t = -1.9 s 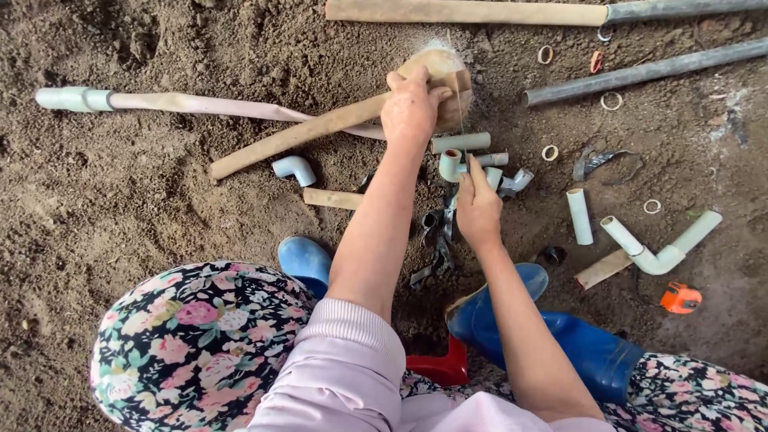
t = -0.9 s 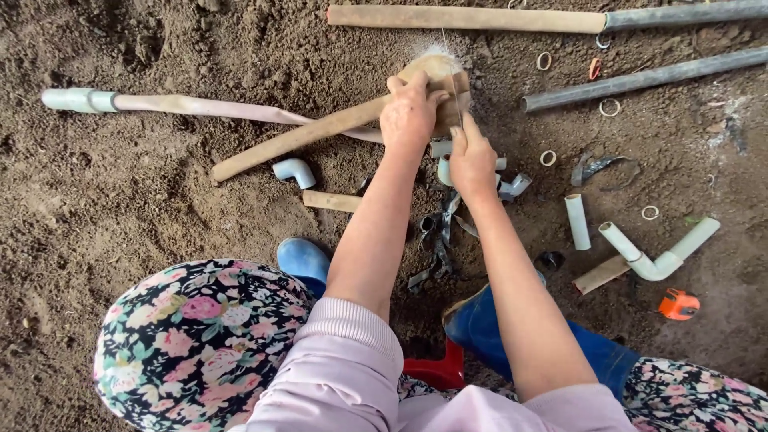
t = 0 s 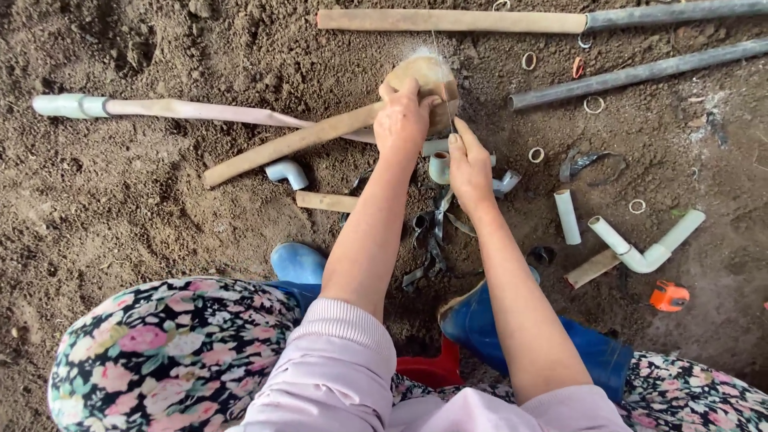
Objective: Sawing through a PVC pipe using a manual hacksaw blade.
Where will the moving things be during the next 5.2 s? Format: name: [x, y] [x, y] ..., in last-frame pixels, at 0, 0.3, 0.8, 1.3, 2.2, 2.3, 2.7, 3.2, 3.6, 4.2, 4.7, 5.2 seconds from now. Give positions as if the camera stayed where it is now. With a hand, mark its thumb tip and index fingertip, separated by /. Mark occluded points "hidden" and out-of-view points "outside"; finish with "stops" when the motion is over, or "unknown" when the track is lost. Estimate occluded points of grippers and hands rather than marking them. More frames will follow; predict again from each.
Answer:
thin metal hacksaw blade: [444, 86] [445, 97] [445, 99] [450, 130] [436, 79] [440, 88] [440, 87] [448, 109] [446, 109] [446, 111] [441, 87] [443, 102]
right hand: [455, 140]/[456, 122] [454, 151]/[453, 131] [456, 165]/[459, 150] [462, 197]/[464, 177] [446, 124]/[451, 110] [451, 149]/[454, 133] [450, 141]/[452, 125] [460, 177]/[462, 161] [456, 175]/[459, 155] [455, 176]/[460, 157] [448, 145]/[454, 127] [450, 178]/[459, 156]

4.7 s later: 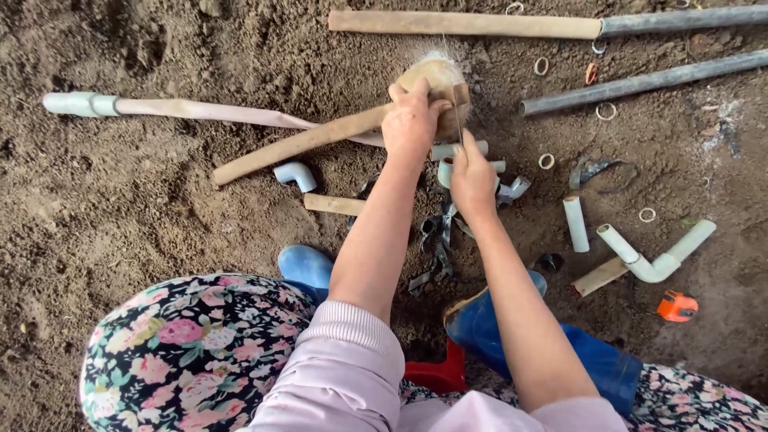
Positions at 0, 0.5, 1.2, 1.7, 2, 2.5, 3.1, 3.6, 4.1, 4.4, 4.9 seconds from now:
thin metal hacksaw blade: [454, 94] [455, 109] [460, 119] [454, 86] [461, 122] [467, 128] [466, 132] [461, 109] [454, 82] [462, 105] [459, 103]
right hand: [459, 152]/[465, 133] [461, 185]/[469, 163] [466, 183]/[471, 163] [460, 144]/[465, 126] [468, 189]/[475, 172] [473, 191]/[480, 172] [471, 190]/[477, 173] [468, 182]/[474, 162] [461, 143]/[464, 125] [471, 178]/[476, 162] [466, 178]/[471, 159]

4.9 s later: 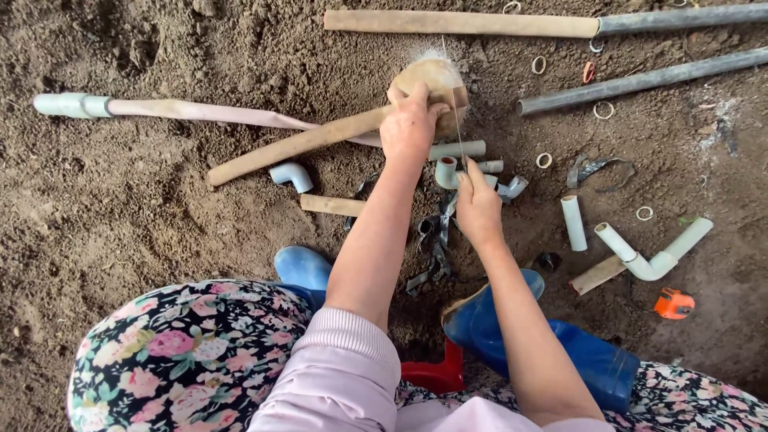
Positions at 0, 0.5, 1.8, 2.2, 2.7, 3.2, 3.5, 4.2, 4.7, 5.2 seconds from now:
thin metal hacksaw blade: [455, 106] [451, 83] [447, 79] [453, 107] [455, 122] [452, 102] [449, 89] stops
right hand: [462, 180]/[468, 161] [460, 147]/[465, 130] [455, 139]/[457, 115] [466, 175]/[467, 155] [464, 183]/[466, 162] [459, 161]/[461, 140] [457, 145]/[459, 124] [454, 138]/[458, 118] [454, 142]/[459, 123] [455, 147]/[459, 128]

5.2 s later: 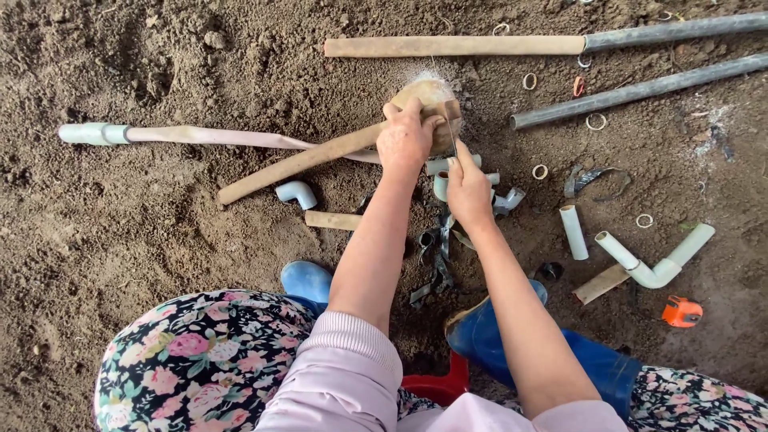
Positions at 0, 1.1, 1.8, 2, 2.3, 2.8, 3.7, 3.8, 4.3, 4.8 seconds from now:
right hand: [452, 159]/[456, 140] [454, 158]/[458, 138] [456, 170]/[459, 151] [457, 182]/[462, 162] [452, 159]/[457, 140] [454, 163]/[460, 145] [459, 172]/[462, 154] [453, 154]/[458, 135] [460, 178]/[465, 161] [461, 187]/[465, 167]

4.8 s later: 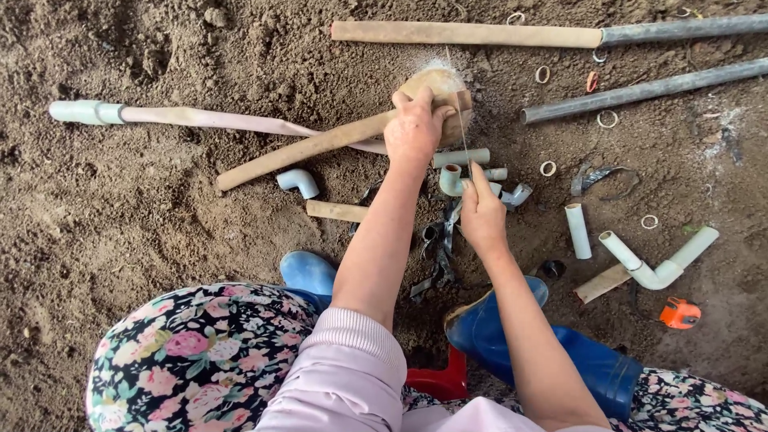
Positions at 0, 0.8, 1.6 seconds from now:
thin metal hacksaw blade: [461, 115] [460, 90] [460, 97]
right hand: [468, 184]/[473, 163] [465, 148]/[471, 126] [466, 163]/[471, 141]

